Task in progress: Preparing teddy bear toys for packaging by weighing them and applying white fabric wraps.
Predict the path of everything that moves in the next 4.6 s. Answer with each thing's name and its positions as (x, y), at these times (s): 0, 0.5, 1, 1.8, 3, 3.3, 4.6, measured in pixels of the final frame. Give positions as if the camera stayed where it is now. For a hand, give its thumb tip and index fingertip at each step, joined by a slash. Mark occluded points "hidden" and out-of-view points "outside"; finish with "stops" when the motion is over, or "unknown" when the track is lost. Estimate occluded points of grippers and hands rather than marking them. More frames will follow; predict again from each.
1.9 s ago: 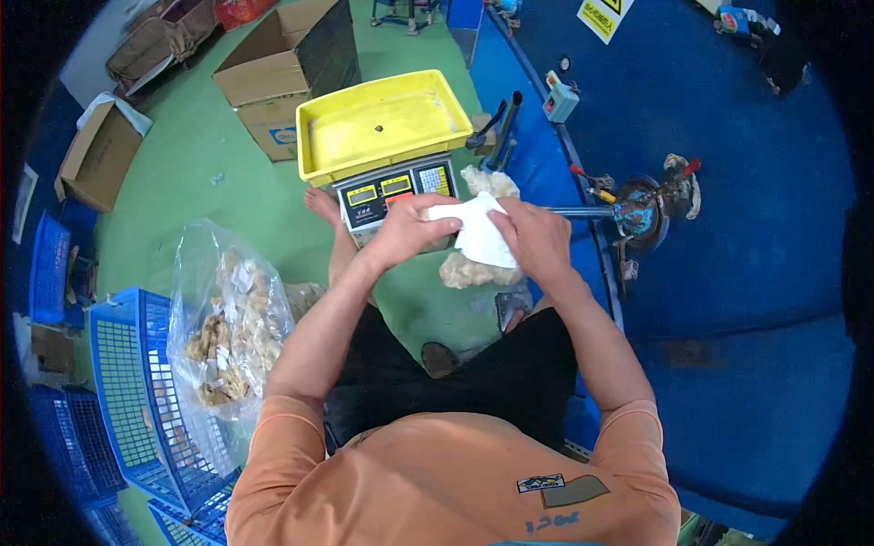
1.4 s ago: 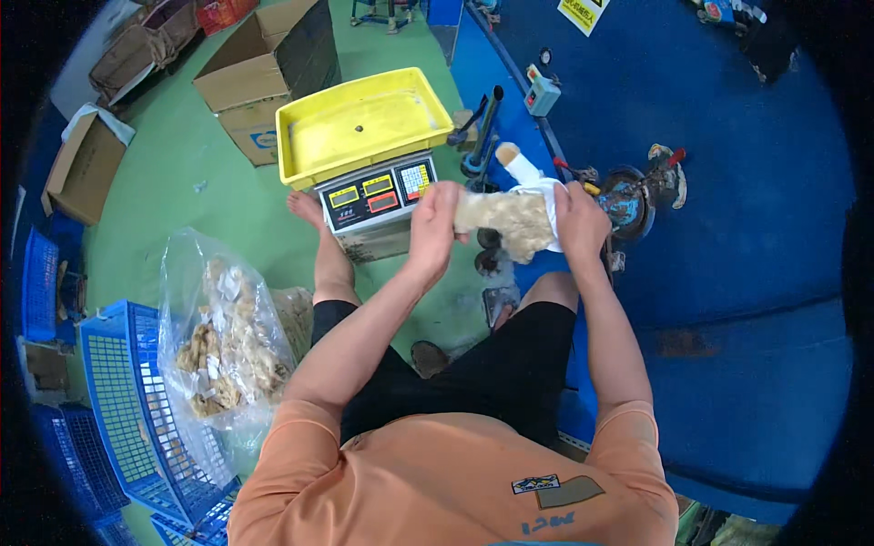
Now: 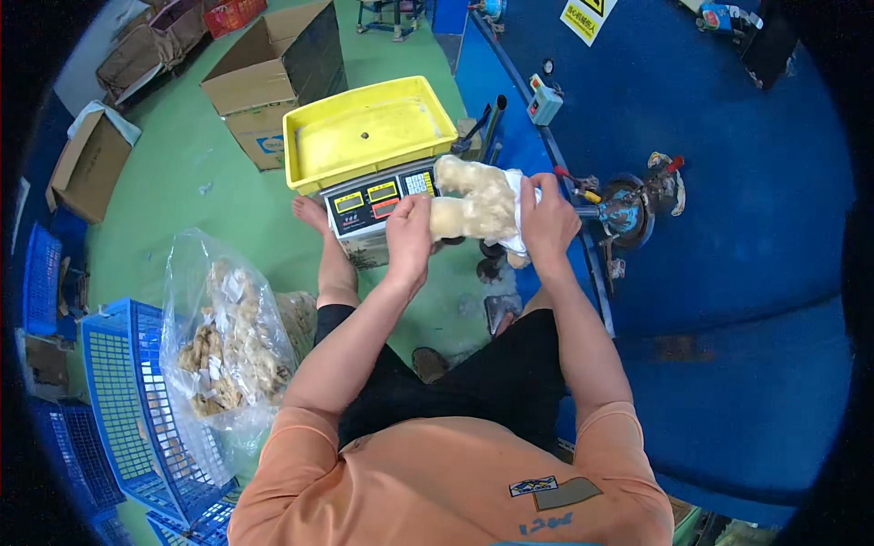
cream teddy bear in white shirt: (497, 207) (460, 224) (467, 216) (442, 229) (453, 233) (487, 229) (464, 227)
left hand: (422, 200)/(436, 204) (433, 215)/(442, 224) (437, 202)/(448, 215) (437, 254)/(432, 222) (428, 185)/(448, 178) (452, 194)/(470, 190) (427, 199)/(442, 196)
right hand: (527, 185)/(537, 190) (487, 211)/(498, 208) (492, 213)/(492, 196) (469, 227)/(471, 199) (468, 188)/(484, 185) (504, 185)/(520, 186) (476, 227)/(484, 201)

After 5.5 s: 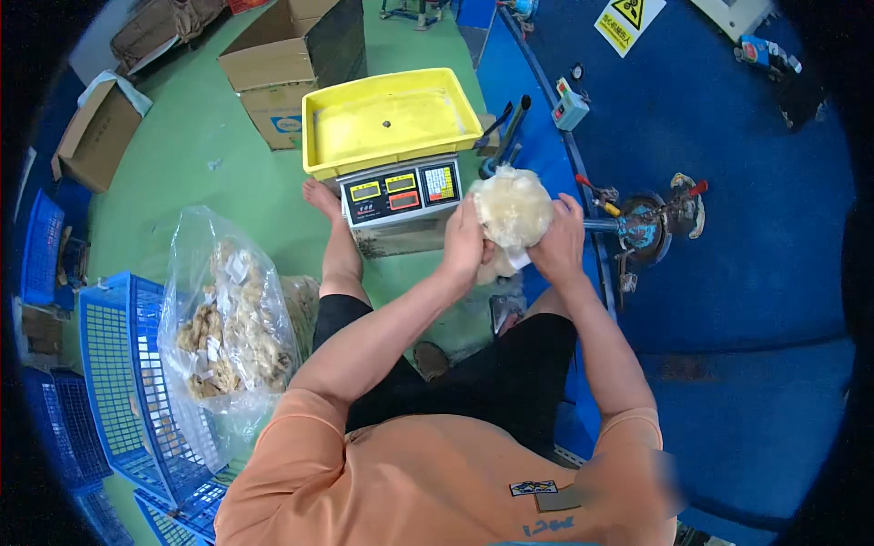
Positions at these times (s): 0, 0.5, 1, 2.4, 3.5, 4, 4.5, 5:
cream teddy bear in white shirt: (511, 221) (487, 228) (479, 208) (383, 120) (298, 146) (96, 387) stops
cream teddy bear in white shirt: hidden hidden hidden hidden hidden hidden (219, 325) (200, 280)
left hand: (461, 200)/(483, 202) (461, 224)/(467, 209) (479, 220)/(482, 204) (408, 297)/(406, 286) (326, 162)/(316, 121) (170, 308)/(168, 303) (220, 335)/(216, 333) (156, 290)/(153, 283)
right hand: (512, 229)/(516, 210) (506, 230)/(510, 213) (480, 224)/(492, 205) (517, 192)/(530, 197) (525, 193)/(534, 196) (547, 183)/(545, 183) (558, 184)/(551, 190) (462, 216)/(456, 205)

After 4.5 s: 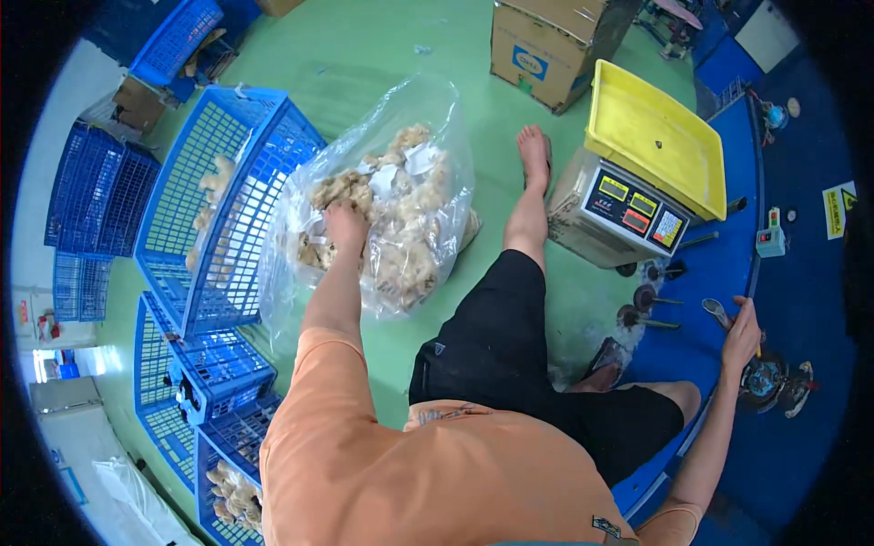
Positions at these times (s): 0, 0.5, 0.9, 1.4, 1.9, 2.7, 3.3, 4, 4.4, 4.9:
cream teddy bear in white shirt: (358, 198) (424, 155) (656, 261) (634, 313) (636, 284) (634, 292) (641, 288) (641, 278) (644, 282) (633, 294)
left hand: (353, 207)/(349, 202) (356, 128)/(356, 118) (607, 349)/(619, 337) (639, 282)/(644, 261) (645, 272)/(642, 241) (640, 277)/(640, 258) (646, 270)/(648, 255) (650, 261)/(651, 247) (653, 266)/(655, 256) (637, 290)/(638, 271)
right hand: (748, 305)/(735, 302) (696, 285)/(695, 271) (644, 291)/(638, 267) (643, 360)/(640, 339) (633, 307)/(640, 297) (629, 312)/(639, 303) (630, 311)/(644, 298) (626, 311)/(634, 305) (634, 308)/(642, 298) (636, 312)/(637, 306)

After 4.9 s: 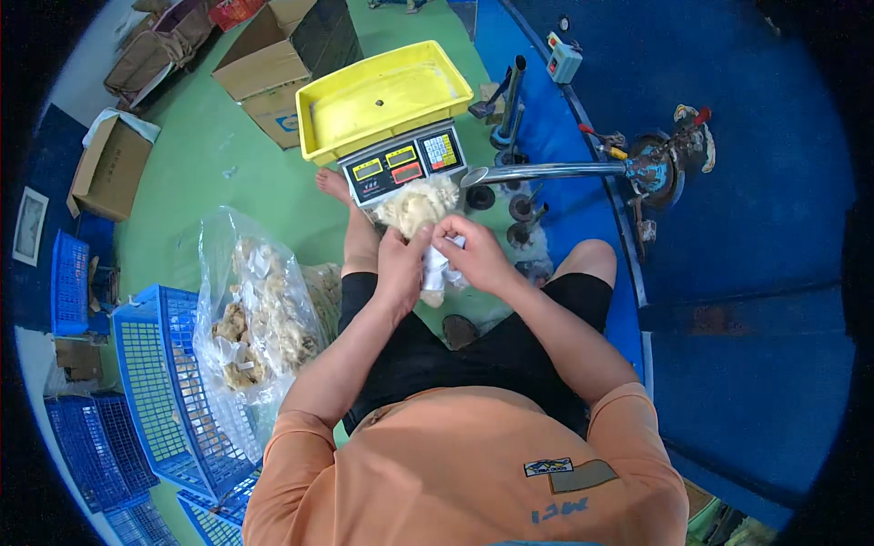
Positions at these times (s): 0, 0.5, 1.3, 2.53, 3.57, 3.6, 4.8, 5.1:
cream teddy bear in white shirt: (426, 232) (427, 237) (438, 242) (472, 195) (515, 192) (514, 192) (456, 199) (516, 190)
left hand: (423, 227)/(419, 211) (416, 229)/(420, 216) (423, 237)/(428, 220) (481, 160)/(486, 159) (477, 196)/(475, 163) (477, 197)/(476, 164) (439, 182)/(444, 165) (472, 192)/(482, 174)
right hand: (440, 243)/(439, 237) (459, 221)/(461, 220) (455, 221)/(458, 214) (486, 191)/(501, 183) (551, 168)/(562, 168) (548, 167)/(559, 164) (468, 167)/(488, 159) (520, 159)/(539, 150)

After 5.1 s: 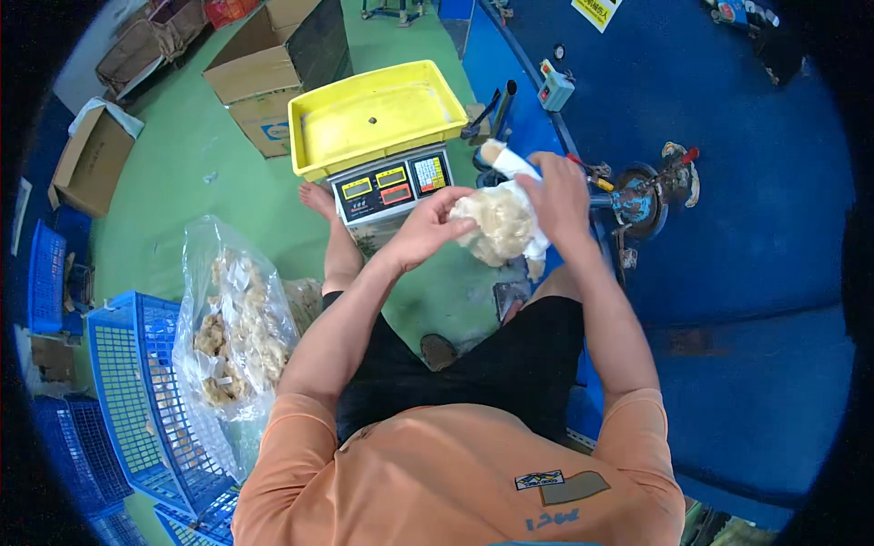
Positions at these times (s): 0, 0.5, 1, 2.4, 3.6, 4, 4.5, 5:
cream teddy bear in white shirt: (508, 218) (519, 218) (487, 214) (483, 219) (462, 215) (515, 226) (463, 225) (478, 188)
left hand: (466, 219)/(475, 201) (468, 184)/(477, 178) (425, 177)/(437, 178) (483, 253)/(442, 187) (454, 231)/(444, 198) (494, 220)/(489, 196) (419, 225)/(419, 209) (454, 202)/(454, 206)
right hand: (514, 188)/(532, 180) (531, 206)/(537, 190) (476, 204)/(487, 188) (478, 181)/(491, 181) (492, 193)/(500, 189) (539, 180)/(556, 193) (482, 175)/(504, 189) (536, 196)/(541, 194)

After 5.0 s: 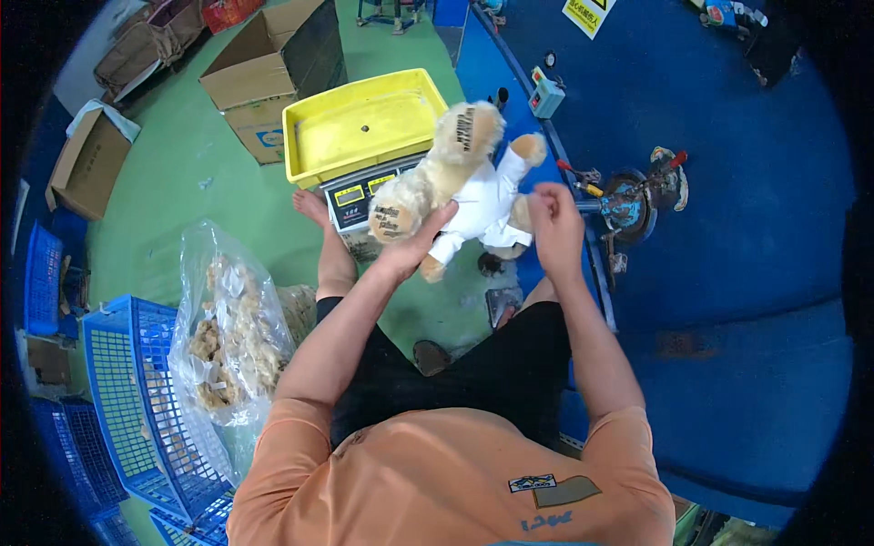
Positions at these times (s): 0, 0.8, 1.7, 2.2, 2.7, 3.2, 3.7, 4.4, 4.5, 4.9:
cream teddy bear in white shirt: (468, 195) (450, 209) (468, 212) (461, 216) (460, 221) (455, 234) (463, 247) (469, 220) (468, 223) (460, 228)
left hand: (444, 209)/(445, 213) (435, 215)/(426, 194) (450, 237)/(457, 194) (460, 232)/(452, 196) (448, 199)/(456, 188) (424, 185)/(451, 188) (427, 213)/(437, 203) (446, 203)/(460, 194) (447, 201)/(465, 192) (452, 205)/(477, 201)
right hand: (525, 202)/(530, 201) (524, 223)/(530, 221) (523, 207)/(527, 209) (490, 210)/(503, 211) (466, 212)/(479, 182) (449, 197)/(462, 166) (433, 218)/(434, 191) (472, 204)/(462, 183) (479, 204)/(469, 183) (484, 206)/(477, 184)

